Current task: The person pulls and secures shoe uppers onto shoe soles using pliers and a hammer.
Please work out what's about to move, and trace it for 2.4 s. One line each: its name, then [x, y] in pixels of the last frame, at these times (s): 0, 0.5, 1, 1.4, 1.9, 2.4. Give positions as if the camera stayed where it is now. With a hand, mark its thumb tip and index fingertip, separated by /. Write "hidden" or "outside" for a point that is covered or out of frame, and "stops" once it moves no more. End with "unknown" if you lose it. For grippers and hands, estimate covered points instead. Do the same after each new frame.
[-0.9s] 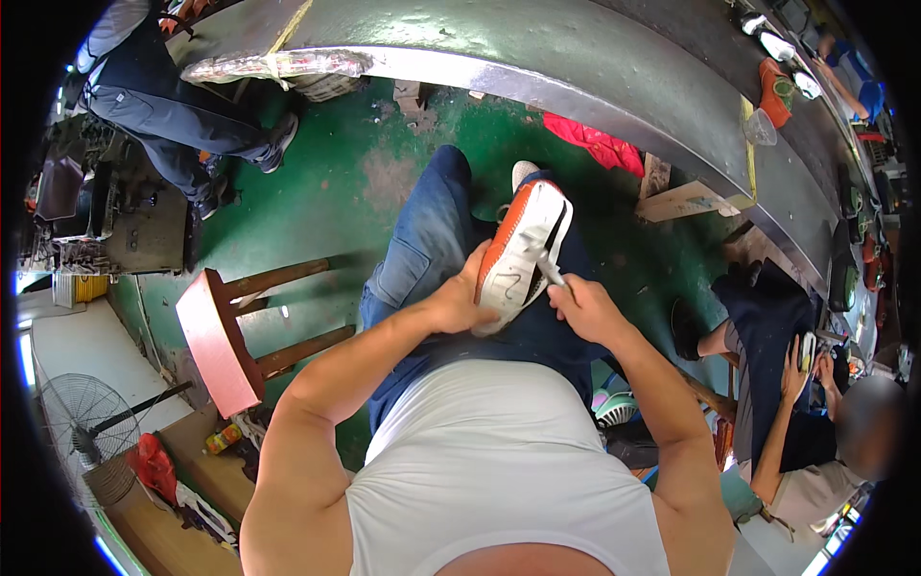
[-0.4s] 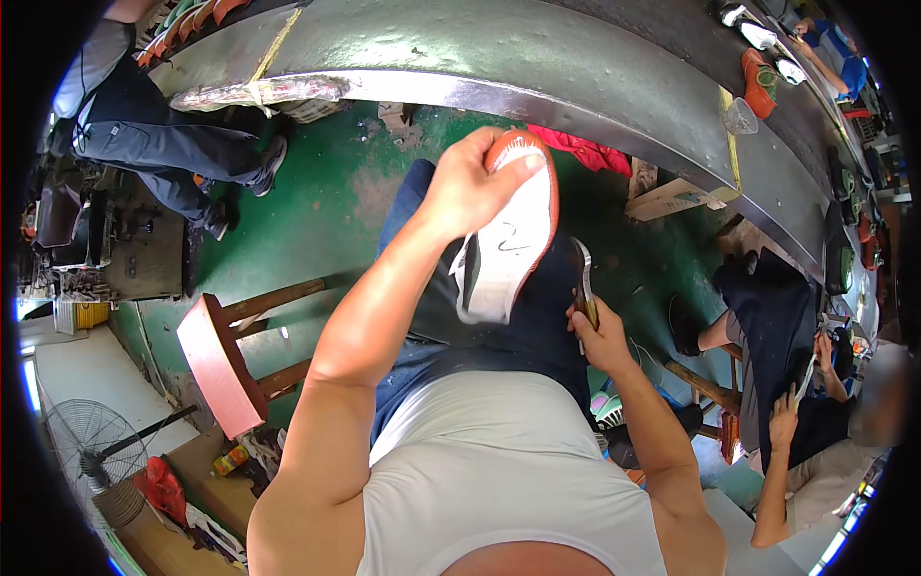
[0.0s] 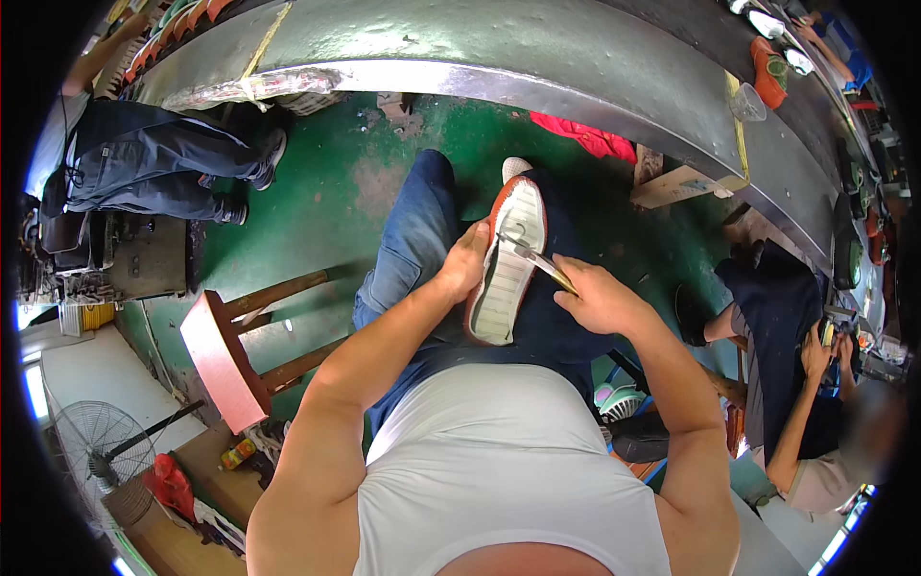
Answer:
metal lasting pliers: [544, 265] [527, 267] [546, 264] [576, 266] [566, 241] [529, 300]
left hand: [483, 221]/[501, 221] [496, 219]/[500, 215] [519, 223]/[515, 219] [523, 223]/[517, 222] [526, 234]/[513, 228] [522, 236]/[511, 227]
right hand: [558, 294]/[557, 255] [522, 296]/[529, 297] [540, 284]/[535, 296] [576, 279]/[568, 293] [565, 259]/[571, 274] [540, 320]/[543, 303]

